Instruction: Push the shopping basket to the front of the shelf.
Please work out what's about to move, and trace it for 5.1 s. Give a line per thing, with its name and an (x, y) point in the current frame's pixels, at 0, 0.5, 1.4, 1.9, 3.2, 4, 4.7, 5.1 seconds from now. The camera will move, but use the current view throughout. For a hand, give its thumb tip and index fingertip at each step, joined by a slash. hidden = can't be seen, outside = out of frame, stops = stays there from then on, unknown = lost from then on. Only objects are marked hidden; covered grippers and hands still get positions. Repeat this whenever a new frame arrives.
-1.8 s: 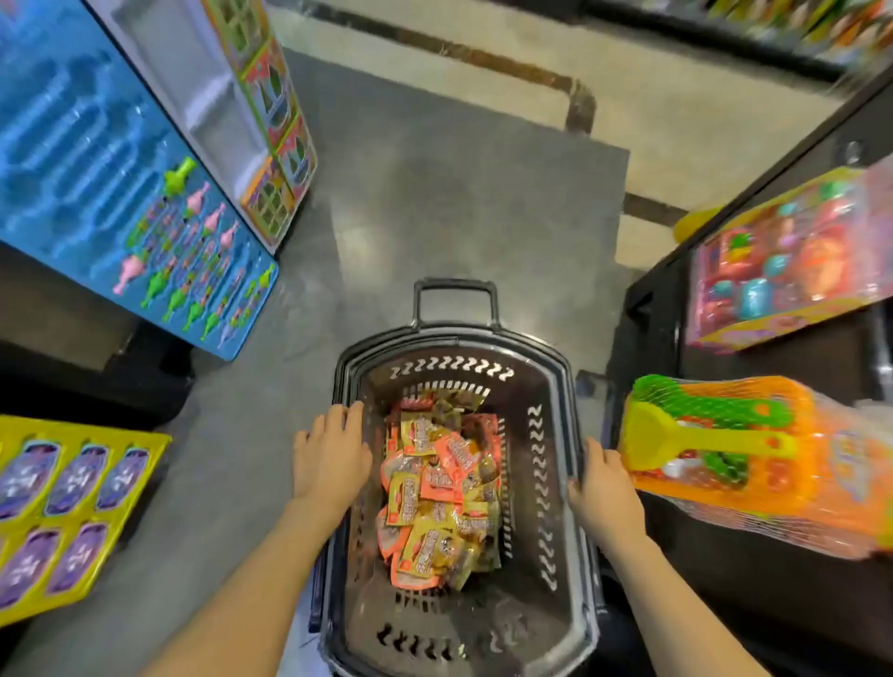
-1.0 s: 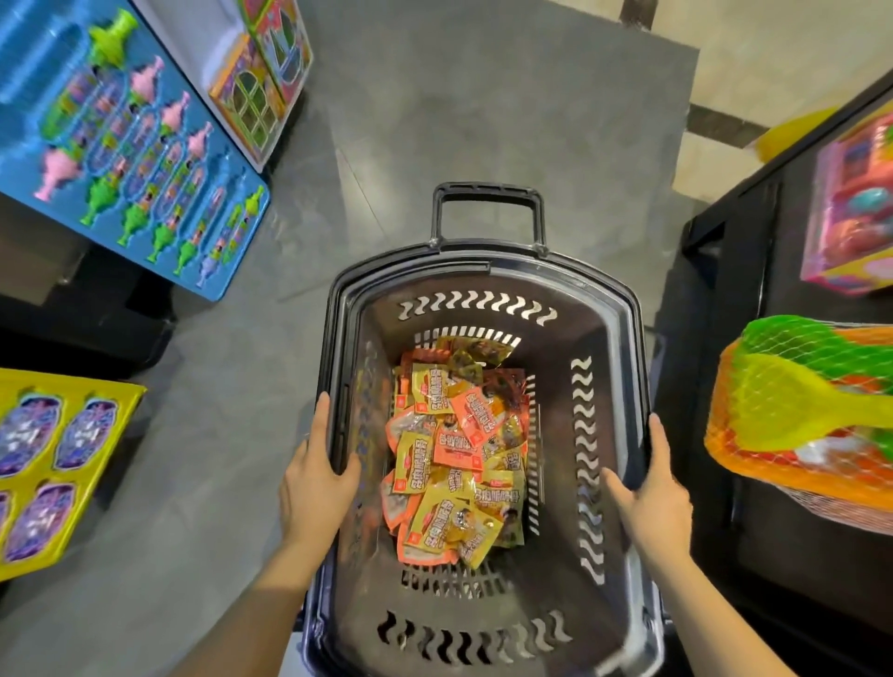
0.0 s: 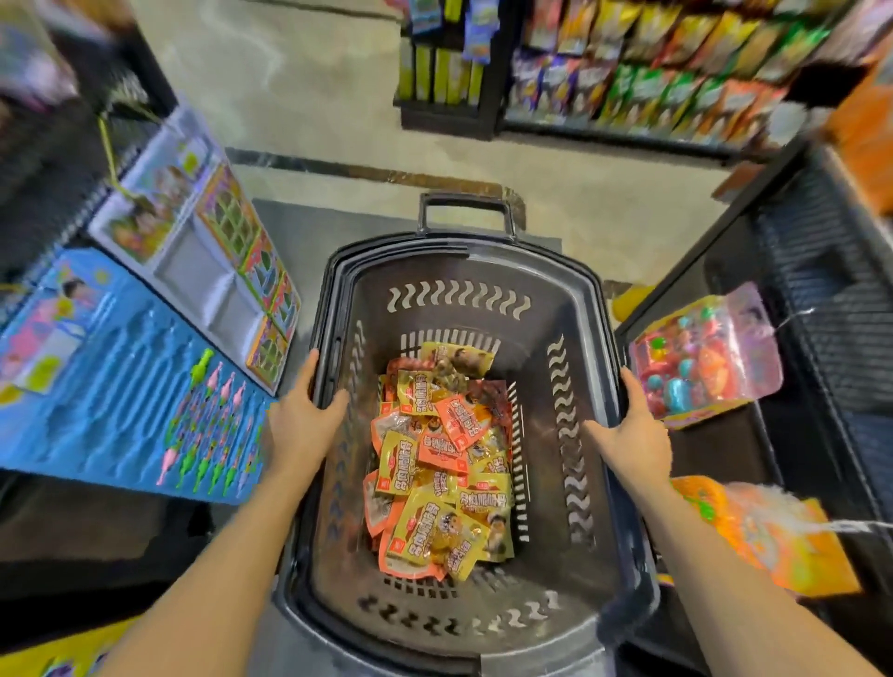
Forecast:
black plastic shopping basket: (463, 454) (491, 257) (574, 96) (650, 71) (747, 109) (712, 165) (698, 190) (703, 183)
orange snack packet: (441, 452) (480, 227) (569, 10) outside (800, 13) (762, 96) (750, 121) (761, 106)
orange snack packet: (462, 422) (498, 208) (588, 4) outside (817, 14) (775, 98) (761, 123) (773, 107)
yellow snack packet: (417, 392) (458, 183) outside outside (809, 12) (773, 95) (762, 120) (772, 105)
yellow snack packet: (396, 463) (439, 225) outside outside (780, 13) (750, 93) (739, 118) (750, 103)
left hand: (345, 383)/(311, 343) (392, 152)/(359, 116) outside outside (785, 2)/outside (757, 81)/(765, 72) (740, 106)/(751, 95) (754, 92)/(760, 90)
right hand: (584, 418)/(626, 366) (614, 202)/(655, 160) (673, 31)/(721, 11) (744, 2)/outside (841, 46)/(876, 55) (782, 125)/(806, 134) (766, 150)/(789, 159) (786, 132)/(802, 139)

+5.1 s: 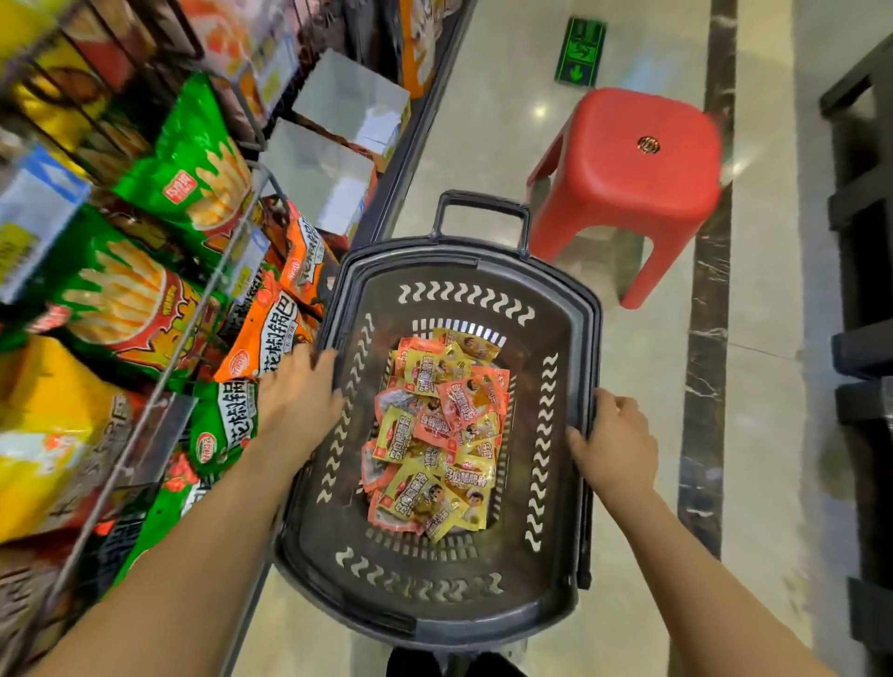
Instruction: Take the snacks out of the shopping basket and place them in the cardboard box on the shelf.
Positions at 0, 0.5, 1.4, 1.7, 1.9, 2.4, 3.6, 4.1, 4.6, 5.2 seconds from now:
black plastic shopping basket: (440, 440) (425, 325) stops
left hand: (340, 384)/(326, 347) (364, 179)/(359, 112) unknown
right hand: (570, 423)/(598, 389) (751, 237)/(756, 155) unknown

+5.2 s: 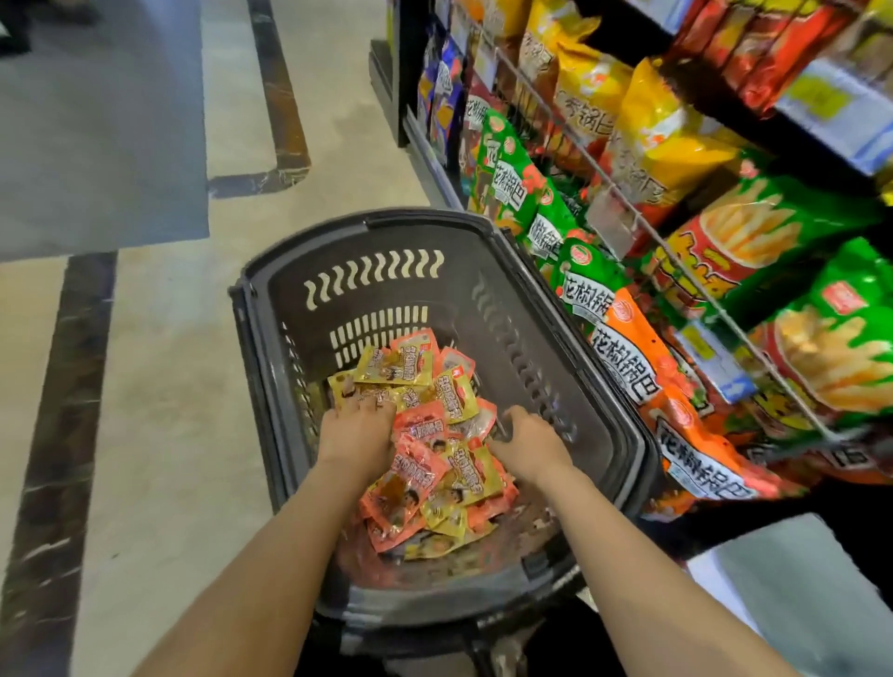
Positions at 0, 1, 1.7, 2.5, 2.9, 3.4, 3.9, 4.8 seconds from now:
orange snack packet: (423, 427) (421, 430) (470, 367) (702, 455) outside outside outside (826, 588)
orange snack packet: (405, 483) (412, 484) (395, 421) (504, 442) (704, 523) (793, 554) (785, 582) (735, 558)
left hand: (393, 435)/(388, 398) (412, 493)/(387, 466) (414, 415)/(384, 406) (562, 454)/(481, 393) (728, 528)/(678, 476) (795, 575)/(779, 528) (822, 616)/(773, 560) (749, 577)/(737, 547)
right hand: (489, 439)/(503, 414) (437, 430)/(439, 433) (493, 359)/(483, 360) (674, 457)/(682, 422) (881, 590)/(889, 549) outside outside (797, 596)/(806, 597)

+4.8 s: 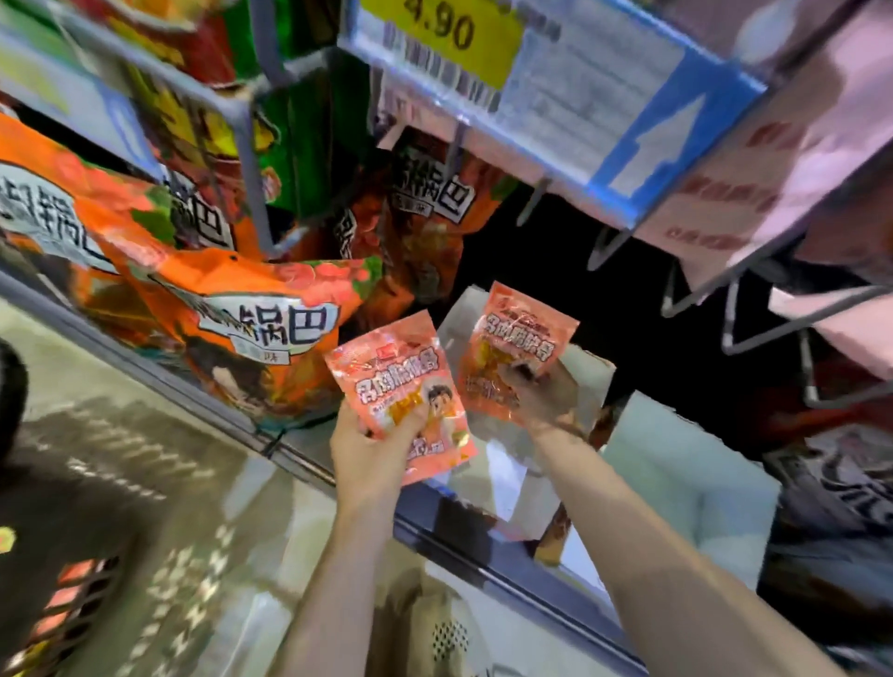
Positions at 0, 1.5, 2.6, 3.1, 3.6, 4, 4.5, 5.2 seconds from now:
orange snack packet: (512, 355) (460, 353) (464, 345) stops
orange snack packet: (400, 399) (382, 429) (449, 374) (452, 377) stops
left hand: (425, 409)/(400, 383) (405, 440)/(382, 406) (356, 461)/(356, 418) (374, 453)/(368, 411) (389, 440)/(364, 406) (367, 443)/(360, 392) unknown
right hand: (498, 380)/(509, 373) (461, 364)/(470, 362) (445, 390)/(461, 370) (455, 396)/(461, 395) (468, 396)/(508, 385) (515, 436)/(512, 406) (34, 411)/(71, 251) outside

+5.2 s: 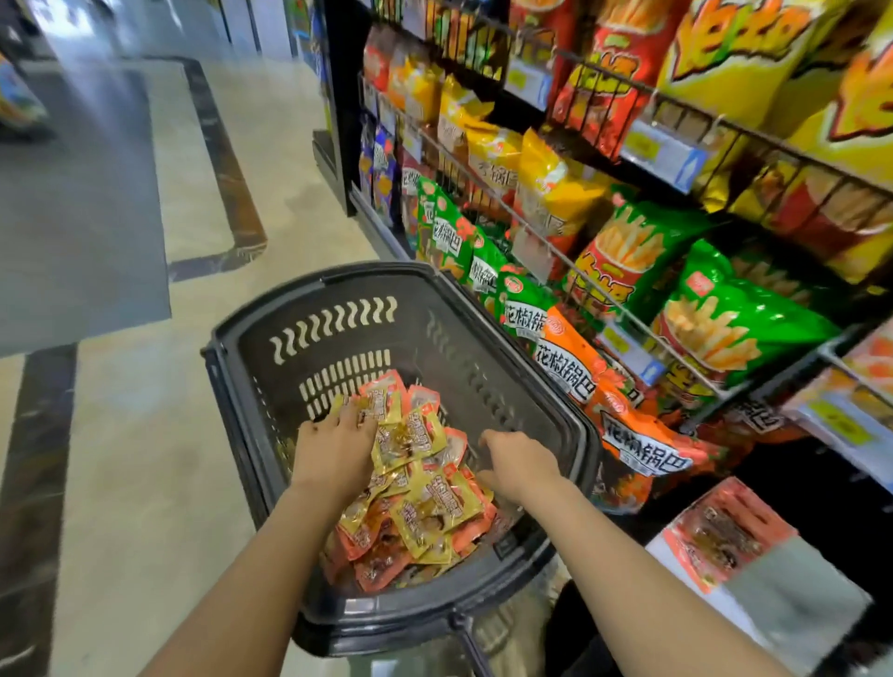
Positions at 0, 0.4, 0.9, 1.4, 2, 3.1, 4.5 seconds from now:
yellow snack packet: (435, 510) (435, 510) (435, 510) (436, 494) (446, 433) (665, 490) outside
yellow snack packet: (416, 436) (416, 436) (416, 436) (417, 438) (391, 435) (519, 434) (815, 648)
left hand: (366, 440)/(373, 400) (379, 437)/(378, 420) (400, 440)/(393, 429) (412, 449)/(397, 419) (405, 433)/(382, 419) (534, 437)/(509, 402) (819, 657)/(820, 637)
right hand: (483, 464)/(483, 444) (441, 473)/(459, 469) unknown

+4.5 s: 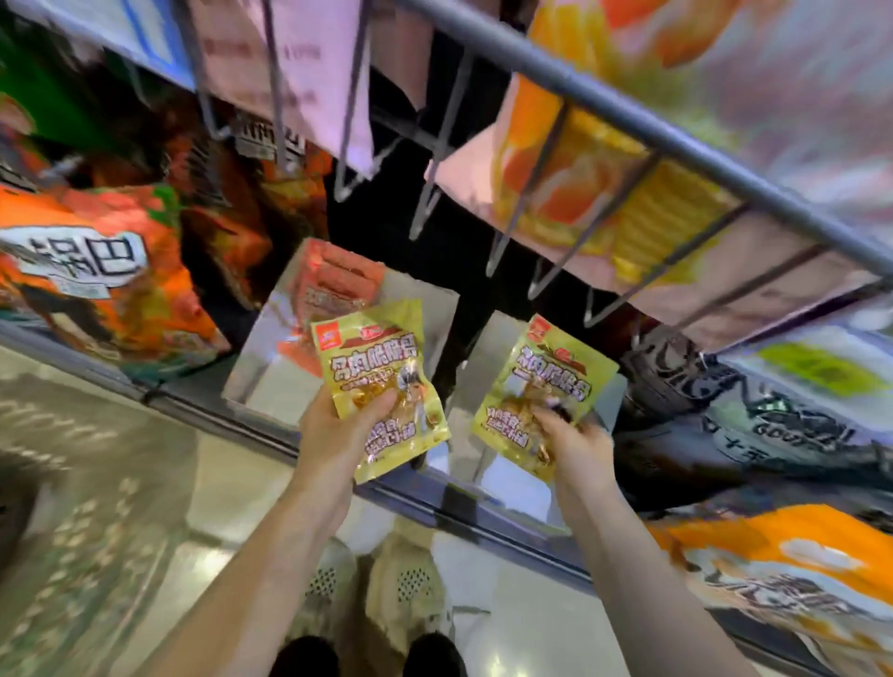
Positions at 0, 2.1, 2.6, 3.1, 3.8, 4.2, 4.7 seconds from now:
yellow snack packet: (544, 396) (496, 369) (501, 364) (508, 359) stops
yellow snack packet: (380, 389) (435, 411) (489, 402) (506, 401) (492, 388) stops
left hand: (394, 393)/(389, 371) (432, 415)/(429, 398) (447, 399)/(444, 390) (413, 529)/(413, 434) (434, 501)/(425, 418) (449, 465)/(443, 391) (407, 474)/(405, 418)
right hand: (528, 407)/(539, 394) (502, 391)/(513, 378) (488, 412)/(495, 400) (505, 410)/(520, 399) (493, 398)/(507, 400) (494, 389)/(516, 394) (510, 412)/(546, 396)

